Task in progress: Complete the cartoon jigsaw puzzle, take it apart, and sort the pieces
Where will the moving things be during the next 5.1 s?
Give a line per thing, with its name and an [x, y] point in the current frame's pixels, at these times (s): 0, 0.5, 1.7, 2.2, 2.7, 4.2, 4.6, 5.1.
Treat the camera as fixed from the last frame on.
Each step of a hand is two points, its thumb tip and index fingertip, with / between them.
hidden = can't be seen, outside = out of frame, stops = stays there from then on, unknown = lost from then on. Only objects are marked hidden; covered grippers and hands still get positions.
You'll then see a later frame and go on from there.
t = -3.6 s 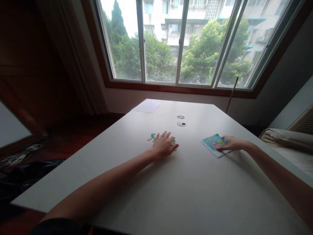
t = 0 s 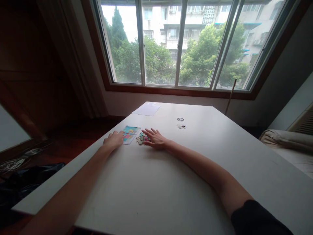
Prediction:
left hand: [124, 134]/[124, 132] [192, 161]/[187, 146] unknown
right hand: [144, 143]/[142, 131] [197, 158]/[193, 143] unknown

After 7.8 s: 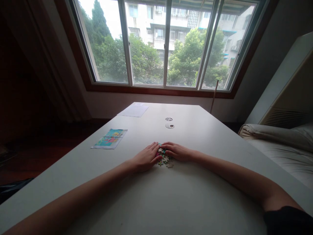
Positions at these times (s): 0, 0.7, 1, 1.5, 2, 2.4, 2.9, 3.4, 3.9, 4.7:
cartoon reference picture sheet: [111, 138] [111, 138] [111, 138] [141, 135] [158, 135] [157, 135] [155, 135] [153, 135] stops
pile of jigsaw pieces: [163, 157] [167, 167] stops
left hand: [162, 156]/[161, 145] [160, 151]/[162, 144] [132, 139]/[125, 134] [142, 145]/[142, 138] [154, 145]/[157, 137] [144, 140]/[146, 136] [144, 141]/[144, 136] [143, 141]/[143, 135] [143, 141]/[143, 135] [160, 146]/[163, 147]
right hand: [166, 153]/[159, 148] [183, 189]/[169, 157] [177, 183]/[167, 155] [176, 149]/[171, 143] [167, 139]/[165, 139] [169, 140]/[166, 140] [168, 143]/[165, 142] [167, 143]/[163, 141] [167, 143]/[163, 140] [172, 149]/[170, 146]

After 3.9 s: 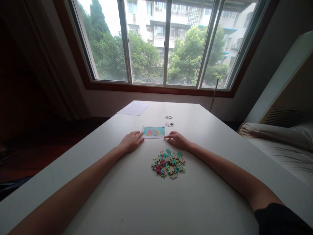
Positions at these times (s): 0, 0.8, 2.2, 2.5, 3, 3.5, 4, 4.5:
teal jigsaw edge piece: hidden [172, 144] [173, 130] [173, 131] [172, 132] [173, 127] [170, 128] [171, 129]
left hand: [143, 139]/[143, 133] [161, 143]/[164, 145] [168, 133]/[169, 131] [169, 133]/[169, 133] [168, 133]/[169, 134] [159, 143]/[161, 144] [158, 151]/[163, 150] [161, 152]/[165, 151]
right hand: [168, 141]/[164, 138] [174, 147]/[172, 144] [178, 131]/[178, 131] [178, 132]/[177, 132] [177, 133]/[176, 133] [176, 127]/[176, 127] [173, 128]/[173, 128] [173, 129]/[172, 128]

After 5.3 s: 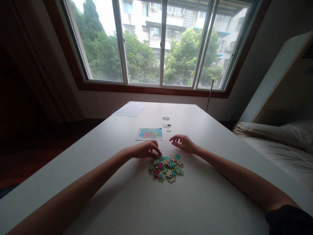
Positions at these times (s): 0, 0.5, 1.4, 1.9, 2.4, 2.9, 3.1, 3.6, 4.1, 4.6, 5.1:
green patterned jigsaw piece: [159, 156] [162, 144] [169, 141] [175, 130] [175, 130] [174, 131] stops
left hand: [157, 158]/[162, 156] [164, 142]/[164, 143] [166, 145]/[165, 146] [163, 154]/[164, 154] [163, 156]/[164, 156] [161, 157]/[162, 156] [161, 156]/[163, 156] [161, 155]/[163, 155] [160, 153]/[162, 154] [160, 155]/[163, 153] [164, 157]/[165, 157]
right hand: [173, 143]/[170, 142] [170, 148]/[168, 143] [171, 145]/[170, 139] [177, 134]/[177, 129] [177, 134]/[177, 128] [175, 132]/[175, 131] [173, 132]/[173, 131] [174, 132]/[174, 131] [175, 131]/[174, 130] [175, 142]/[173, 141] [174, 152]/[171, 152]

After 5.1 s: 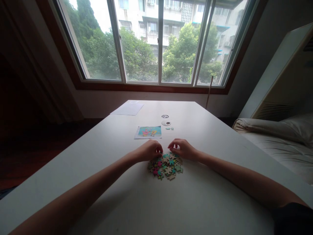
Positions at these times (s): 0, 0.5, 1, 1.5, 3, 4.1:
teal jigsaw piece: [160, 155] [163, 146] [166, 147] [172, 133] [174, 129] [175, 130]
left hand: [162, 155]/[163, 155] [163, 147]/[166, 144] [165, 147]/[166, 141] [161, 147]/[162, 145] [161, 155]/[164, 155] [163, 154]/[172, 155]
right hand: [172, 149]/[169, 149] [171, 148]/[168, 145] [168, 150]/[167, 145] [175, 137]/[175, 133] [176, 130]/[177, 129] [180, 158]/[174, 154]

